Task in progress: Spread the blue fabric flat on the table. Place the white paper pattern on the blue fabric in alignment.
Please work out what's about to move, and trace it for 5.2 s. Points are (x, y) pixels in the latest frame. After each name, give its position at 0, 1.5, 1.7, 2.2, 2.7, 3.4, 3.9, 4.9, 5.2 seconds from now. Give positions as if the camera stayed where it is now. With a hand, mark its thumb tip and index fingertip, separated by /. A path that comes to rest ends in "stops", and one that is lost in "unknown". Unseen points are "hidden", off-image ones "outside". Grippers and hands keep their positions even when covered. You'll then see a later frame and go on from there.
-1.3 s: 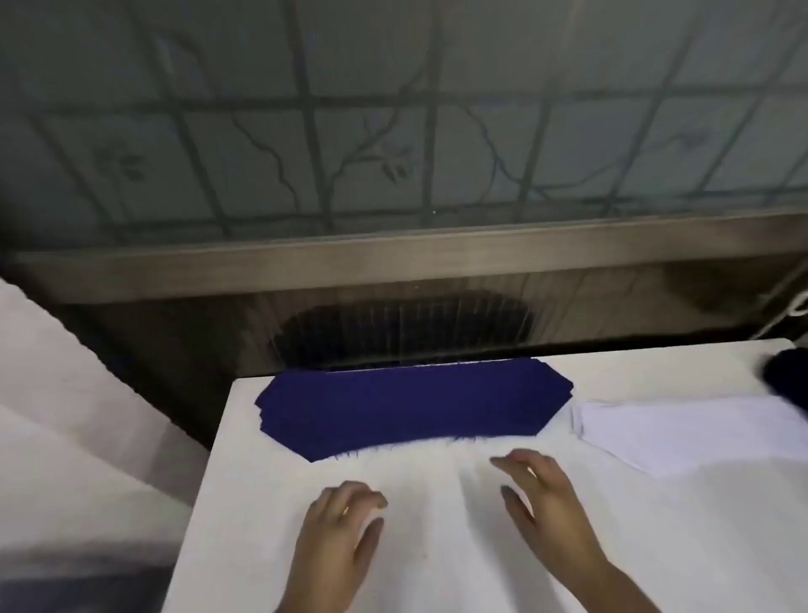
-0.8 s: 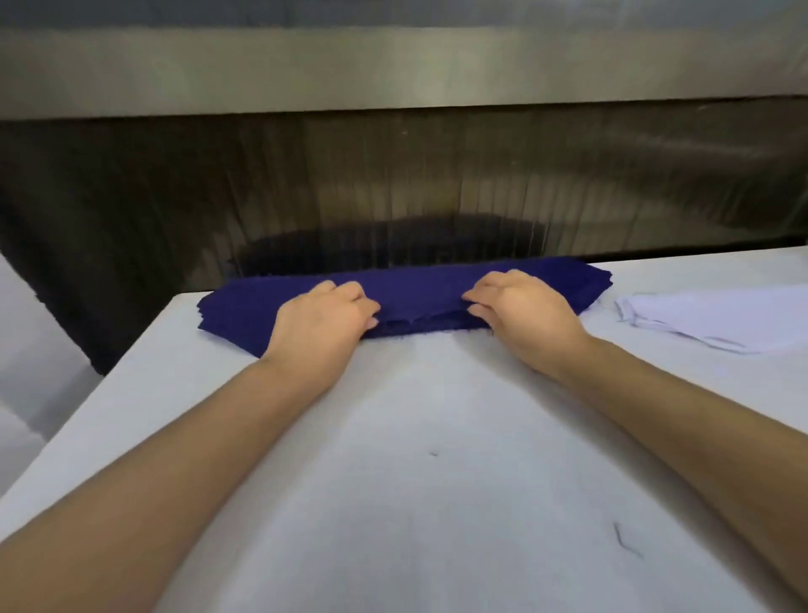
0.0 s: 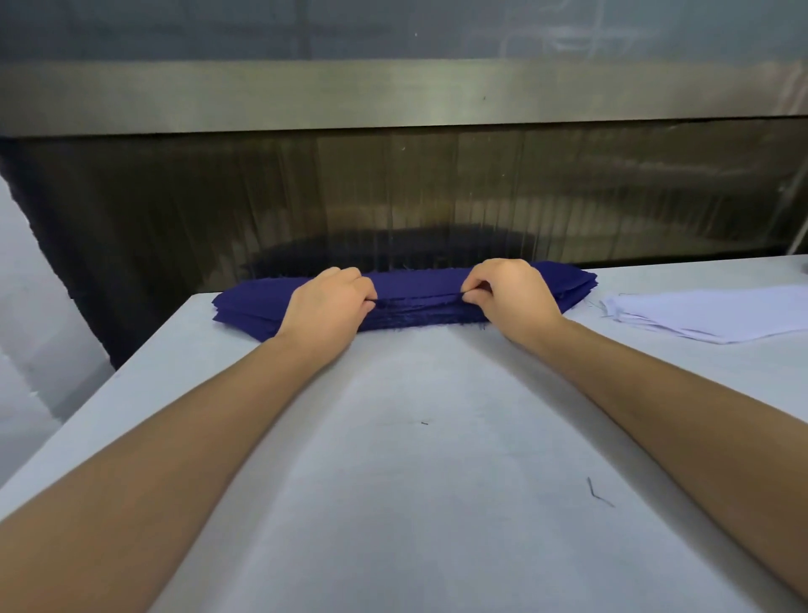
blue fabric strip: (414, 286) (414, 266) (412, 277) (459, 370) (481, 410) (454, 406) stops
white paper pattern: (720, 312) (720, 312) (720, 312) (720, 312) (720, 312) (720, 312) (782, 300) (775, 311) (768, 310)
left hand: (372, 288)/(373, 283) (361, 272)/(372, 261) (322, 284)/(328, 277) (334, 384)/(383, 355) (377, 395)/(388, 383) (510, 323)/(511, 312) (589, 295)/(602, 260) (637, 290)/(645, 289) (609, 285)/(627, 270)
right hand: (471, 284)/(466, 292) (462, 258)/(455, 257) (506, 278)/(481, 266) (616, 349)/(560, 345) (651, 325)/(624, 297) (681, 310)/(669, 312) (683, 269)/(666, 272) (680, 308)/(667, 269) (675, 319)/(700, 275)

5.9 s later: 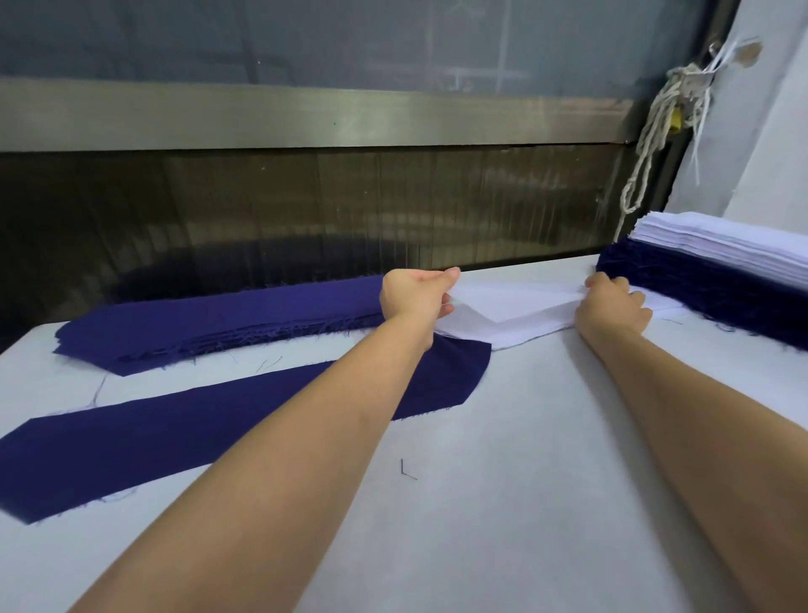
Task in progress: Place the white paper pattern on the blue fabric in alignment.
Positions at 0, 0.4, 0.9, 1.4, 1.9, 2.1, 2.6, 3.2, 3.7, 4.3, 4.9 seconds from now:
white paper pattern: (537, 302) (530, 289) (494, 291) (421, 298) (264, 387) (235, 414) (207, 423) (209, 440) (199, 452) (204, 450) (198, 457)
left hand: (453, 274)/(450, 280) (425, 286)/(434, 276) (369, 282)/(380, 269) (292, 293)/(297, 282) (108, 378)/(133, 363) (81, 408)/(109, 398) (35, 416)/(49, 400) (48, 434)/(49, 409) (43, 442)/(56, 426) (44, 446)/(68, 420) (48, 444)/(70, 424)
right hand: (595, 306)/(597, 285) (600, 306)/(613, 294) (600, 293)/(600, 301) (567, 273)/(553, 267) (450, 329)/(434, 320) (440, 348)/(426, 346) (479, 347)/(439, 343) (464, 353)/(438, 350) (473, 356)/(436, 358) (476, 351)/(437, 352) (447, 368)/(423, 356)

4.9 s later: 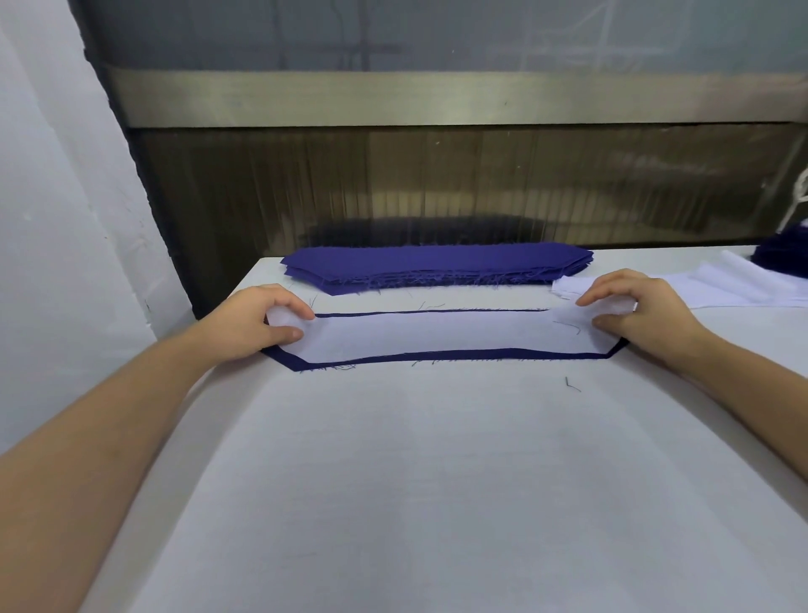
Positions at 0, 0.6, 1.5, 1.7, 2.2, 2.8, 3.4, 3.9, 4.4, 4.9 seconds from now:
white paper pattern: (701, 284) (701, 284) (701, 284) (701, 284) (701, 284) (701, 284) (709, 280) (707, 286) (609, 284) (512, 289)
left hand: (301, 328)/(314, 317) (297, 326)/(307, 325) (277, 321)/(301, 319) (276, 320)/(302, 320) (267, 322)/(300, 322) (410, 296)/(431, 300) (564, 278)/(572, 240) (547, 265)/(562, 270) (498, 248)/(498, 265) (402, 279)/(409, 273)
right hand: (596, 322)/(577, 307) (575, 318)/(574, 320) (596, 302)/(589, 292) (601, 308)/(595, 297) (580, 325)/(585, 302) (611, 281)/(608, 287) (591, 264)/(582, 267) (588, 275)/(583, 258) (616, 285)/(603, 272) (647, 276)/(630, 272)

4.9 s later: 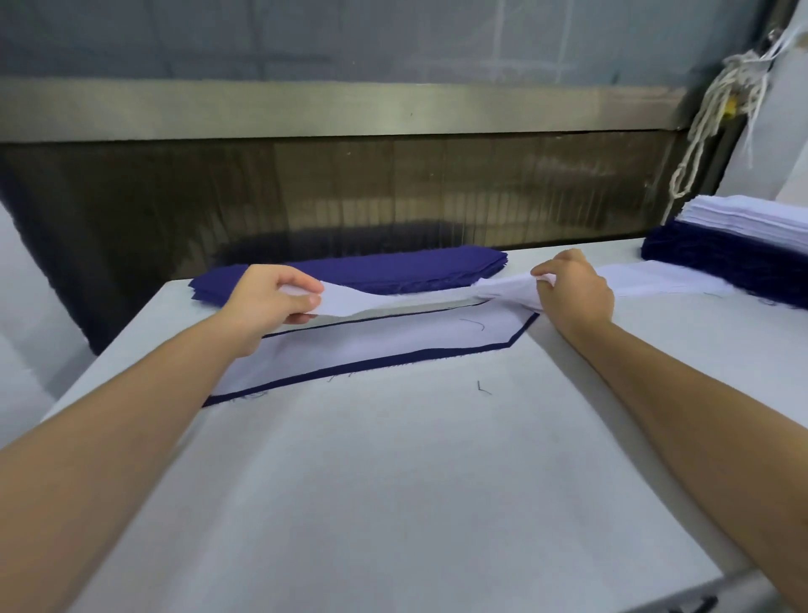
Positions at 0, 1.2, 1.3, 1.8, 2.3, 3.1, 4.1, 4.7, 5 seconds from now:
white paper pattern: (429, 297) (353, 341) (353, 342) (355, 345) stops
left hand: (316, 296)/(322, 290) (211, 351)/(213, 347) (211, 352)/(213, 348) (202, 356)/(210, 350) (202, 362)/(213, 360) (187, 355)/(215, 353) (200, 353)/(214, 343) (187, 360)/(212, 352) (185, 361)/(213, 354)
right hand: (550, 275)/(537, 272) (509, 312)/(493, 299) (509, 313)/(493, 302) (513, 310)/(496, 299) (523, 311)/(507, 300) (528, 300)/(520, 288) (528, 306)/(501, 289) stops

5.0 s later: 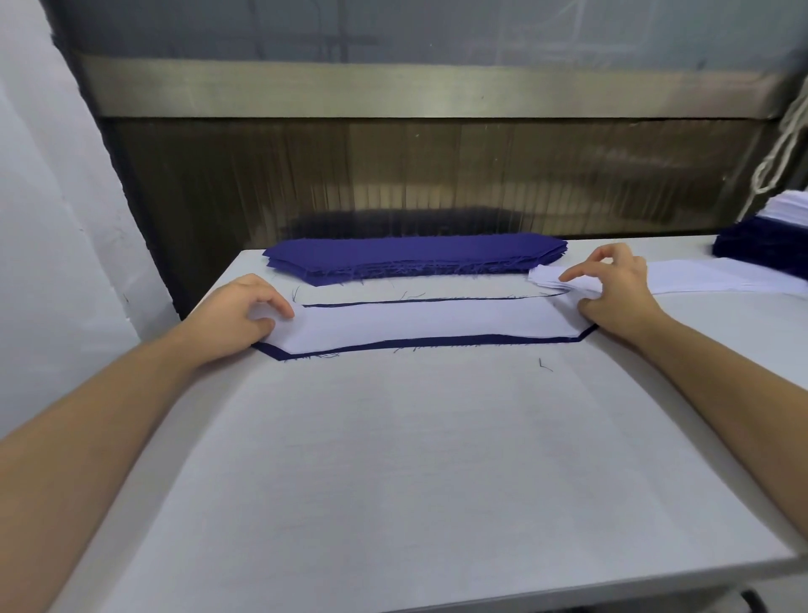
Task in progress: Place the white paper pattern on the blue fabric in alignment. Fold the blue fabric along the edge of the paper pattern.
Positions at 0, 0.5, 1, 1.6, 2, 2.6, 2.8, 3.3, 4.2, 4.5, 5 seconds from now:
blue fabric strip: (415, 249) (415, 249) (415, 249) (410, 246) (412, 242) (417, 241) (418, 240) (421, 241) (423, 239) (426, 231) (419, 286)
left hand: (266, 319)/(291, 315) (263, 310)/(288, 315) (334, 268)/(336, 251) (353, 262)/(353, 248) (348, 246)/(350, 246) (380, 249)/(374, 248) (389, 243)/(385, 245) (378, 240)/(386, 239) (346, 245)/(349, 237) (326, 234)/(326, 226) (286, 287)/(293, 278)
right hand: (591, 296)/(566, 279) (552, 291)/(545, 293) (485, 252)/(475, 242) (478, 244)/(473, 245) (479, 236)/(475, 239) (476, 239)/(475, 241) (476, 232)/(474, 236) (477, 226)/(472, 224) (511, 236)/(505, 231) (534, 222)/(527, 220) (569, 282)/(550, 272)

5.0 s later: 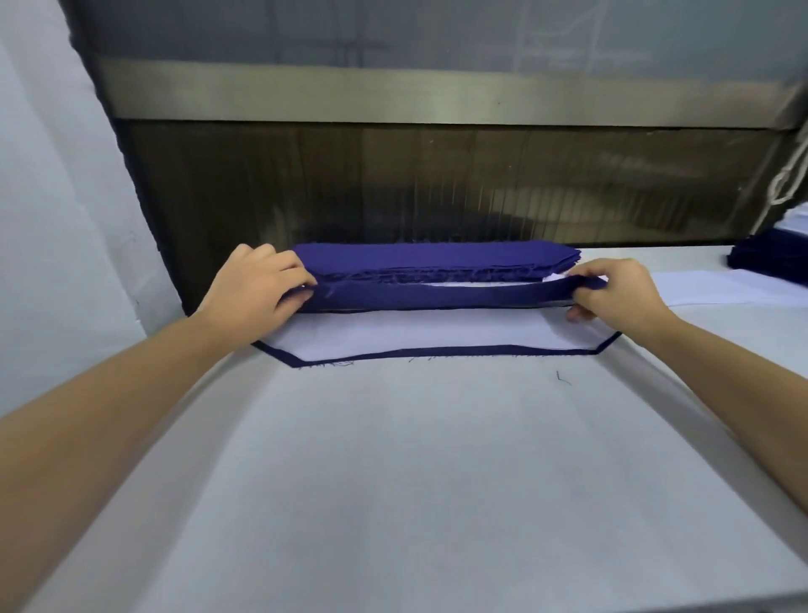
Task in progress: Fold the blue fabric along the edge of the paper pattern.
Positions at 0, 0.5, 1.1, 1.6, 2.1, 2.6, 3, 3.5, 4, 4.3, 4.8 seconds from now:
blue fabric strip: (436, 296) (428, 328) (431, 328) (433, 333) (434, 333) (436, 333) (433, 331) (405, 321) (414, 313) stops
left hand: (299, 293)/(305, 284) (255, 322)/(282, 296) (278, 312)/(298, 315) (289, 325)/(299, 321) (283, 331)/(294, 323) (282, 332)/(292, 326) (280, 326)/(277, 304) (274, 300)/(274, 310) (306, 276)/(296, 257) (340, 261)/(343, 247) (380, 257)/(369, 247)
right hand: (584, 292)/(566, 282) (586, 293)/(566, 301) (583, 321)/(563, 318) (595, 317)/(577, 315) (595, 319)/(575, 316) (597, 324)/(574, 322) (579, 317)/(587, 310) (539, 315)/(530, 308) (526, 259)/(516, 237) (504, 254)/(496, 252) (499, 236)/(502, 240)

